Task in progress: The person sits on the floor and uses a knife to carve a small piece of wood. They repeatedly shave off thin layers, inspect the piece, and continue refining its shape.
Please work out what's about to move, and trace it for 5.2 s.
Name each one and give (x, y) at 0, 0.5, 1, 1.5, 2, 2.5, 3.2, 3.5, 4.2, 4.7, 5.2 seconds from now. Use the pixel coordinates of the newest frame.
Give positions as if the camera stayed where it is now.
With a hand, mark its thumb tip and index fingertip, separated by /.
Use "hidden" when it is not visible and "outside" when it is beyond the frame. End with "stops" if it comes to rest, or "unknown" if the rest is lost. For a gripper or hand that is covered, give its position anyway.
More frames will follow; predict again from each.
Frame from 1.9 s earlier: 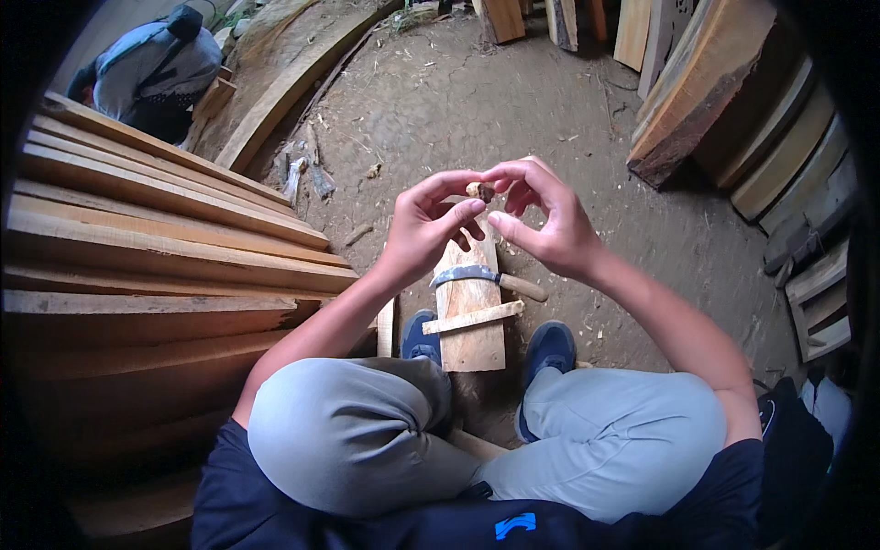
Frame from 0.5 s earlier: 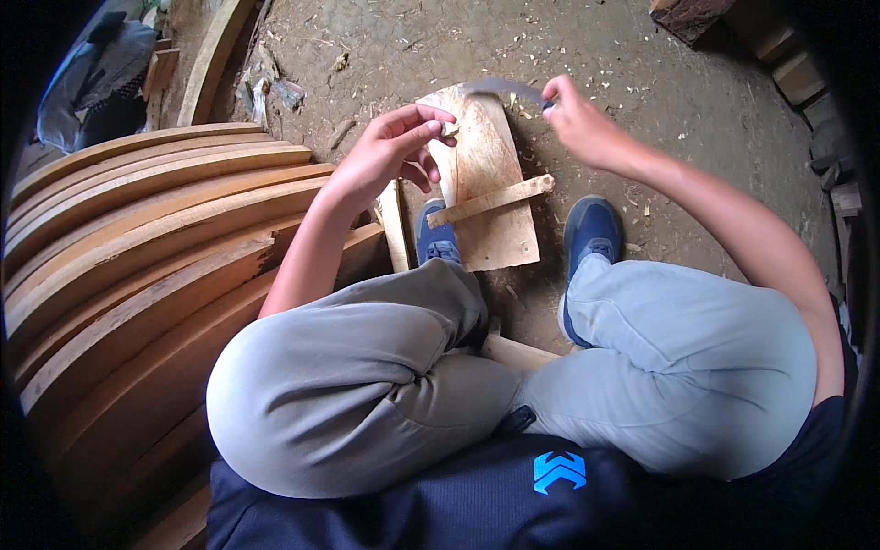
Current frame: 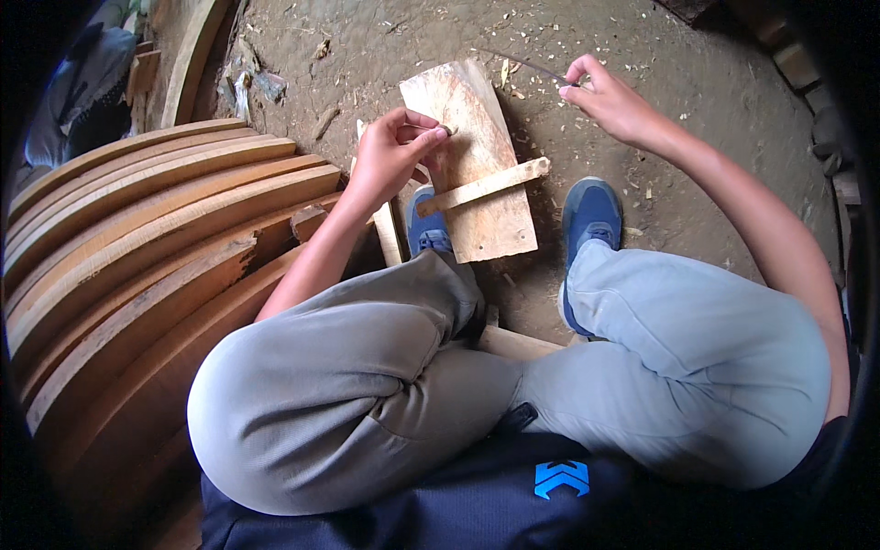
curved knife with wooden handle: (555, 77) (541, 90) (540, 99) (556, 104) (553, 108) (553, 110) (485, 131) (477, 141) stops
small carved piece of wood: (447, 131) (451, 131) (454, 125) (457, 125) (457, 124) (454, 127) (461, 102) (464, 89) (455, 73) (421, 220) hidden
left hand: (441, 132)/(436, 130) (450, 133)/(448, 126) (450, 118)/(449, 118) (433, 113)/(448, 112) (453, 127)/(454, 115) (457, 136)/(451, 122) (450, 103)/(452, 93) (446, 87)/(448, 80) (434, 69)/(438, 70) (406, 61)/(431, 83) (404, 63)/(434, 86)
right hand: (561, 88)/(572, 77) (557, 103)/(567, 98) (562, 98)/(566, 89) (578, 107)/(582, 100) (576, 110)/(582, 106) (574, 112)/(581, 108) (510, 145)/(495, 125) (493, 135)/(477, 109) (474, 80)/(463, 63) (436, 246)/(386, 188) outside

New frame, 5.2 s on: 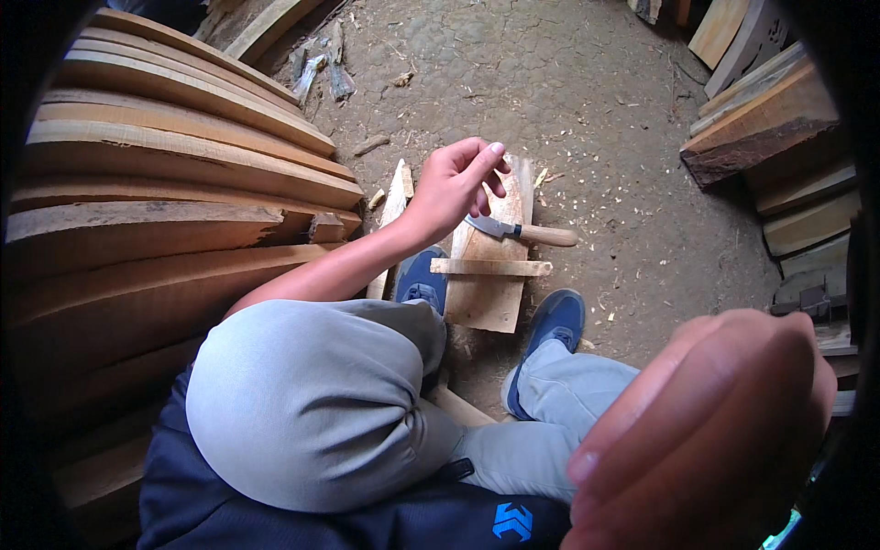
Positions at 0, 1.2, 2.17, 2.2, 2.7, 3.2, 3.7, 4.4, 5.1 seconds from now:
curved knife with wooden handle: (510, 231) (510, 231) (508, 223) (514, 223) (574, 205) (547, 239) (538, 245) (525, 249) (513, 242)
small carved piece of wood: hidden (549, 173) (505, 186) (506, 184) (483, 199) (481, 214) stops
left hand: (494, 144)/(501, 172) (517, 172)/(523, 175) (500, 194)/(499, 178) (498, 189)/(498, 174) (479, 201)/(480, 191) (477, 215)/(473, 211) (477, 222)/(476, 215) stops
right hand: outside (559, 185)/(544, 157) (544, 242)/(542, 227) (545, 242)/(544, 228) (577, 230)/(593, 233) (559, 255)/(566, 255) (542, 260)/(551, 268) (532, 264)/(519, 241) (533, 276)/(518, 253)

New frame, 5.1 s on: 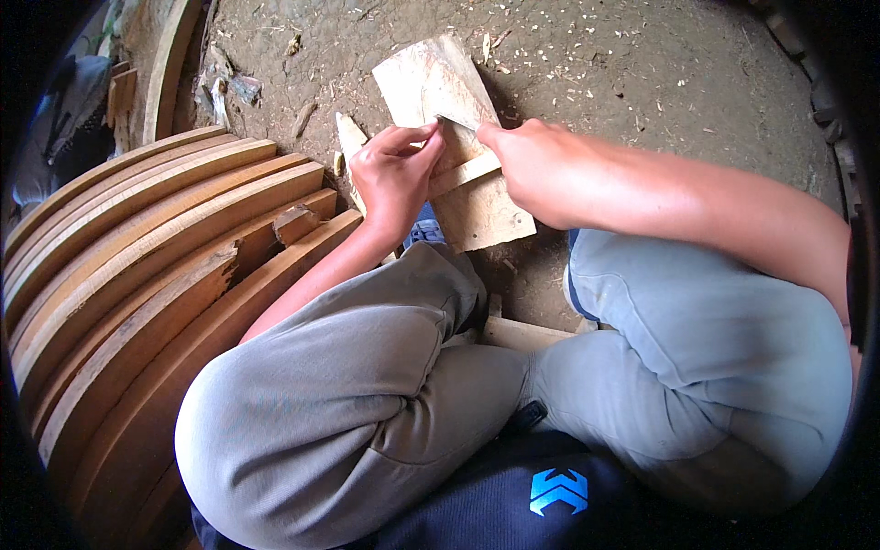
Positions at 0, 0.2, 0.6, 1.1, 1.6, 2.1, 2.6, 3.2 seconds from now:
curved knife with wooden handle: (474, 132) (475, 129) (471, 131) (478, 128) (482, 131) (469, 127) (492, 115) (501, 44)
small carved piece of wood: (440, 124) (443, 121) (440, 120) (443, 120) (441, 121) (434, 123) (432, 122) (444, 98)
left hand: (437, 133)/(431, 130) (440, 132)/(433, 128) (439, 133)/(432, 130) (437, 134)/(432, 129) (439, 132)/(433, 130) (432, 131)/(425, 129) (427, 126)/(424, 126) (432, 113)/(427, 93)
right hand: (522, 160)/(496, 141) (513, 148)/(497, 130) (519, 159)/(497, 142) (530, 156)/(498, 139) (538, 159)/(505, 136) (520, 163)/(503, 153) (517, 129)/(504, 115) (483, 64)/(504, 86)

